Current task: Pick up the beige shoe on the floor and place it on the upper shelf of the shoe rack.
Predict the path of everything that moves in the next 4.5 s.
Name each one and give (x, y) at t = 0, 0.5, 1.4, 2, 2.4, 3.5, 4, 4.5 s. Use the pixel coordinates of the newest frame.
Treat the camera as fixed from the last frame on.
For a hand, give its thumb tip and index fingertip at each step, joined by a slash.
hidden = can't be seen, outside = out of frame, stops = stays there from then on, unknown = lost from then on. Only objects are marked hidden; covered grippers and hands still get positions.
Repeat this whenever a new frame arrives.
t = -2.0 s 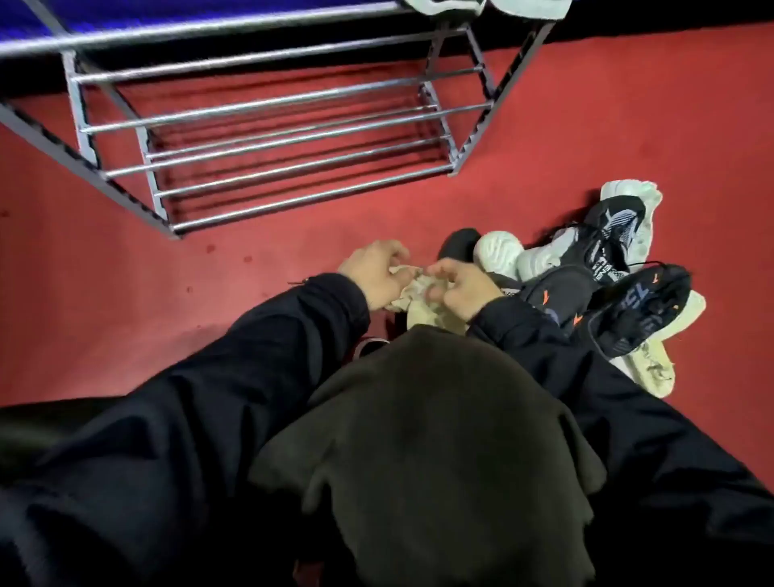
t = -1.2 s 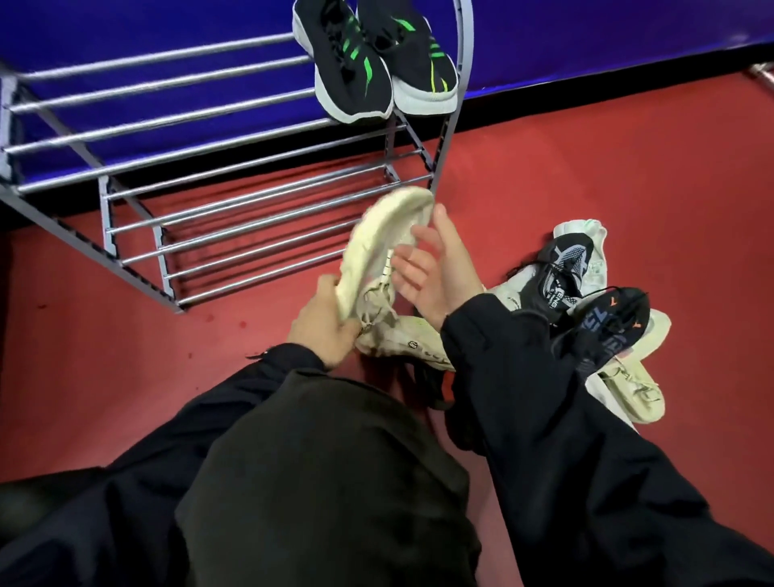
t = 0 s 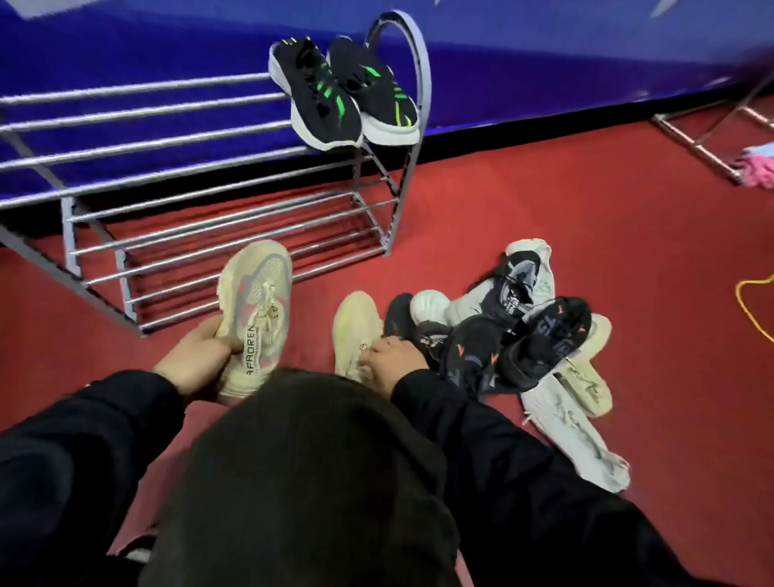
beige sneaker with pink and grey trim: (254, 317) (406, 315) (390, 307) (388, 300) (386, 295) (34, 133) outside outside
beige sneaker with pink and grey trim: (594, 335) (594, 335) (594, 335) (575, 339) (564, 342) (208, 132) (129, 120) (116, 121)
beige knit shoe with neon stripe: (359, 338) (356, 320) stops
black sneaker with orange marks: (545, 341) (545, 341) (537, 312) (488, 317) stops
black sneaker with orange marks: (472, 356) (472, 353) (457, 368) stops
left hand: (237, 348)/(251, 332) (395, 358)/(409, 326) (386, 342)/(396, 313) unknown
right hand: (373, 378)/(360, 362) (453, 390)/(448, 379) (522, 343)/(537, 334) unknown

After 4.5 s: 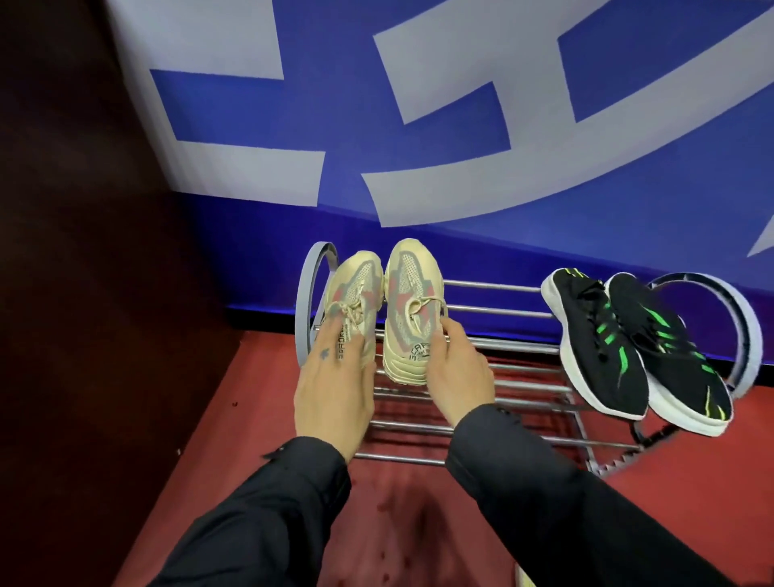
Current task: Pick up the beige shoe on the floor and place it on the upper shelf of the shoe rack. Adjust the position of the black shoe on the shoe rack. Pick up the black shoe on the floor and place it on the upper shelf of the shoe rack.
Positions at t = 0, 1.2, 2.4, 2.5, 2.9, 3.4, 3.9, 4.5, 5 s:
black sneaker with orange marks: outside outside outside outside outside outside outside (661, 547) (667, 560)
black sneaker with green stripes: (596, 343) (592, 328) (587, 330) (588, 332) (593, 339) stops
left hand: (366, 364)/(358, 331) (558, 432)/(531, 327) (606, 420)/(605, 375) (613, 426)/(616, 386) (628, 499)/(628, 485) outside outside outside/(650, 567) outside/(641, 561)
right hand: (440, 326)/(433, 321) (679, 322)/(681, 294) (615, 378)/(606, 382) (612, 395)/(608, 392) (682, 494)/(675, 495) outside outside outside outside

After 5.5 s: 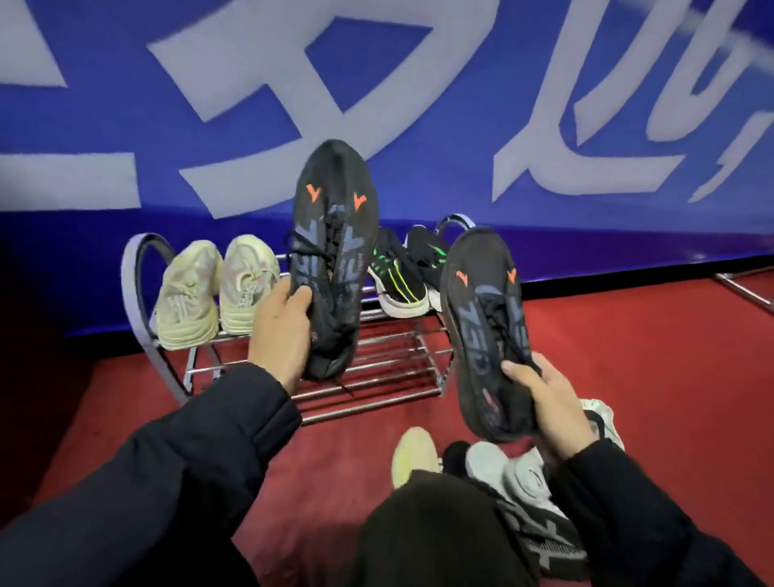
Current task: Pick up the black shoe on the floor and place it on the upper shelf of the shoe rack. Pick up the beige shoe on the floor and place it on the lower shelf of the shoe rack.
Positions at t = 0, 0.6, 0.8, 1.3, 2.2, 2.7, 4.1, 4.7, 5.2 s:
beige knit shoe with neon stripe: (416, 458) (416, 458) (416, 458) (416, 458) (416, 458) (416, 458) (417, 452) (516, 453) (491, 450)
beige knit shoe with neon stripe: (663, 556) (663, 556) (663, 556) (663, 556) (663, 556) (663, 556) (663, 556) (663, 556) (651, 520)
black sneaker with orange marks: (331, 257) (256, 260) (269, 270) (329, 256) (351, 271) (351, 264) (356, 275) stops
black sneaker with orange marks: (489, 333) (312, 263) (310, 266) (286, 249) (300, 267) (303, 268) (308, 280) stops
left hand: (306, 292)/(327, 283) (232, 267)/(251, 264) (244, 273)/(263, 279) (318, 260)/(330, 255) (321, 315)/(319, 290) (313, 322)/(319, 293) (412, 461)/(405, 495) (493, 488)/(486, 495) (460, 480)/(453, 495)
right hand: (494, 356)/(490, 355) (330, 281)/(322, 288) (321, 279)/(318, 284) (345, 270)/(345, 268) (364, 289)/(362, 281) (346, 299)/(343, 285) (408, 475)/(413, 476) (601, 518)/(617, 512) (657, 571)/(665, 574)

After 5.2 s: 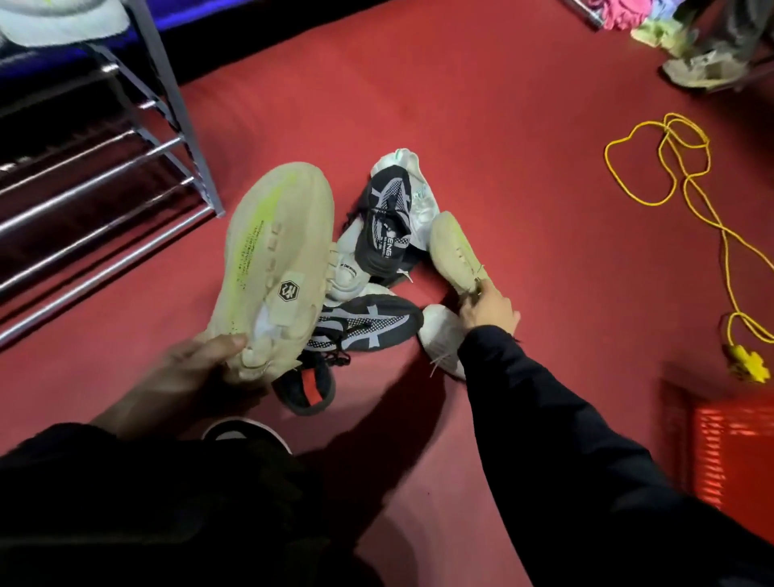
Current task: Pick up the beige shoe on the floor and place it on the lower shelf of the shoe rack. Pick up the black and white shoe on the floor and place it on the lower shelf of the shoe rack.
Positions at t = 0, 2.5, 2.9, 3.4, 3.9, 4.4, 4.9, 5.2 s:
beige knit shoe with neon stripe: (275, 272) outside outside outside stops
beige knit shoe with neon stripe: (460, 258) outside outside outside stops
black and white patterned sneaker: (360, 324) hidden hidden hidden hidden (348, 322) (251, 354) (187, 325)
left hand: (243, 329)/(252, 341) outside outside outside (34, 370)/(42, 356) (171, 352)/(168, 336) (238, 371)/(234, 352) (129, 381)/(147, 370)
right hand: (465, 299)/(472, 296) outside outside outside (50, 333)/(30, 347) (324, 352)/(317, 311) (260, 357)/(216, 334) (365, 238)/(406, 220)

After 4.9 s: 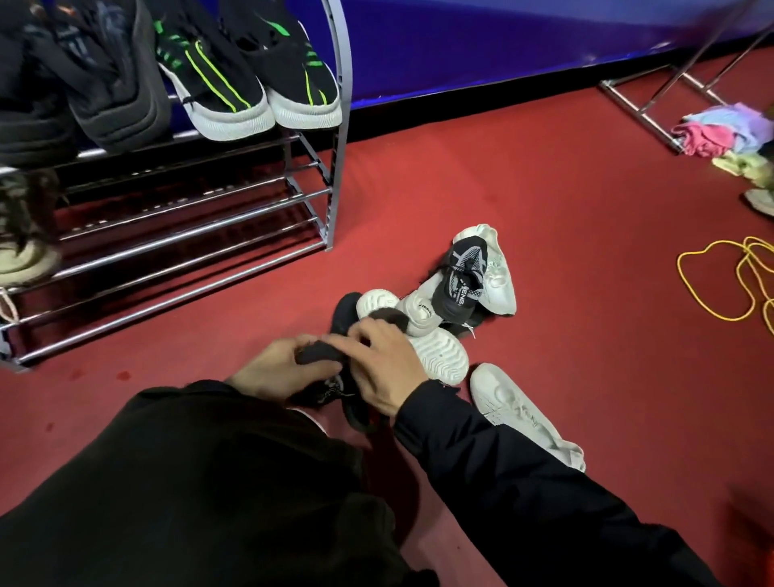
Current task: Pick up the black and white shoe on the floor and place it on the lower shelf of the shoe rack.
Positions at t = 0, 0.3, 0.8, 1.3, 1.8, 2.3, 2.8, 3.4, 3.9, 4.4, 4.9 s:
black and white patterned sneaker: (336, 361) (299, 324) (243, 299) (37, 324) outside outside (118, 240) (159, 205) (160, 209) (166, 201) (166, 201)
black and white patterned sneaker: (461, 280) (465, 269) (382, 265) (187, 219) (97, 223) (89, 217) (20, 216) (86, 218) (100, 219) stops
left hand: (335, 367)/(332, 353) (261, 352)/(274, 348) (183, 362)/(203, 339) outside outside outside (93, 272)/(121, 258) (95, 259)/(87, 217) (96, 247)/(84, 229) (127, 258)/(116, 231) (304, 350)/(304, 330)
right hand: (355, 360)/(328, 333) (449, 287)/(484, 280) (410, 300)/(406, 300) (200, 229)/(210, 226) (69, 224)/(127, 228) (72, 224)/(133, 235) (128, 267)/(133, 269) (173, 184)/(178, 206) (179, 201)/(185, 217) (195, 217)/(187, 214) (331, 343)/(326, 341)

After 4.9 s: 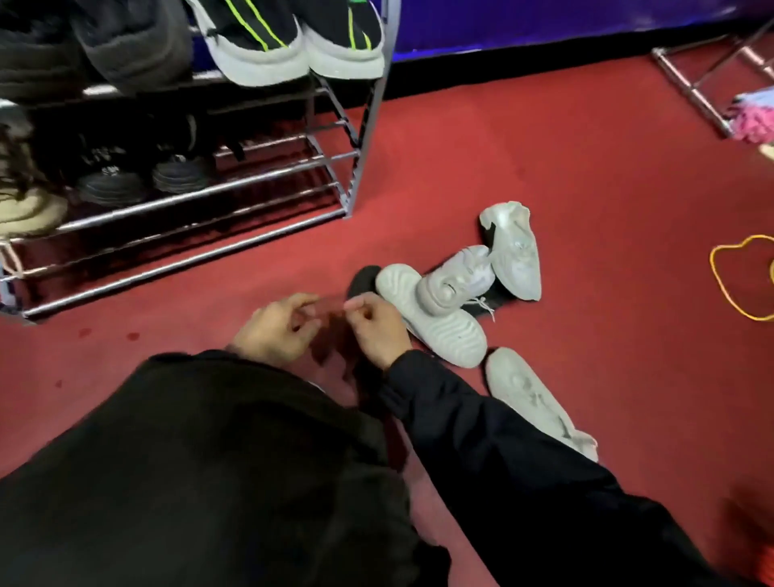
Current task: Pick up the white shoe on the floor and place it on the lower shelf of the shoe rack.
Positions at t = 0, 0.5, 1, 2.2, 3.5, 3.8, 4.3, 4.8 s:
white sneaker with DESIGN label: (456, 281) (464, 267) (441, 267) (328, 282) hidden (297, 308) (296, 279) (245, 248)
white sneaker with DESIGN label: (431, 318) (431, 318) (431, 318) (431, 318) (428, 299) (393, 276) (367, 280) (264, 226)
off-white knit lace-up shoe: (514, 251) (514, 251) (514, 251) (488, 233) (448, 248) stops
left hand: (319, 323)/(319, 301) (311, 312)/(313, 304) (318, 303)/(319, 298) (324, 283)/(333, 299) unknown
right hand: (347, 317)/(342, 314) (411, 274)/(429, 258) (429, 281)/(432, 287) (546, 247)/(544, 239) (393, 299)/(414, 271) (372, 294)/(407, 254) (383, 317)/(393, 294) (294, 271)/(313, 238)

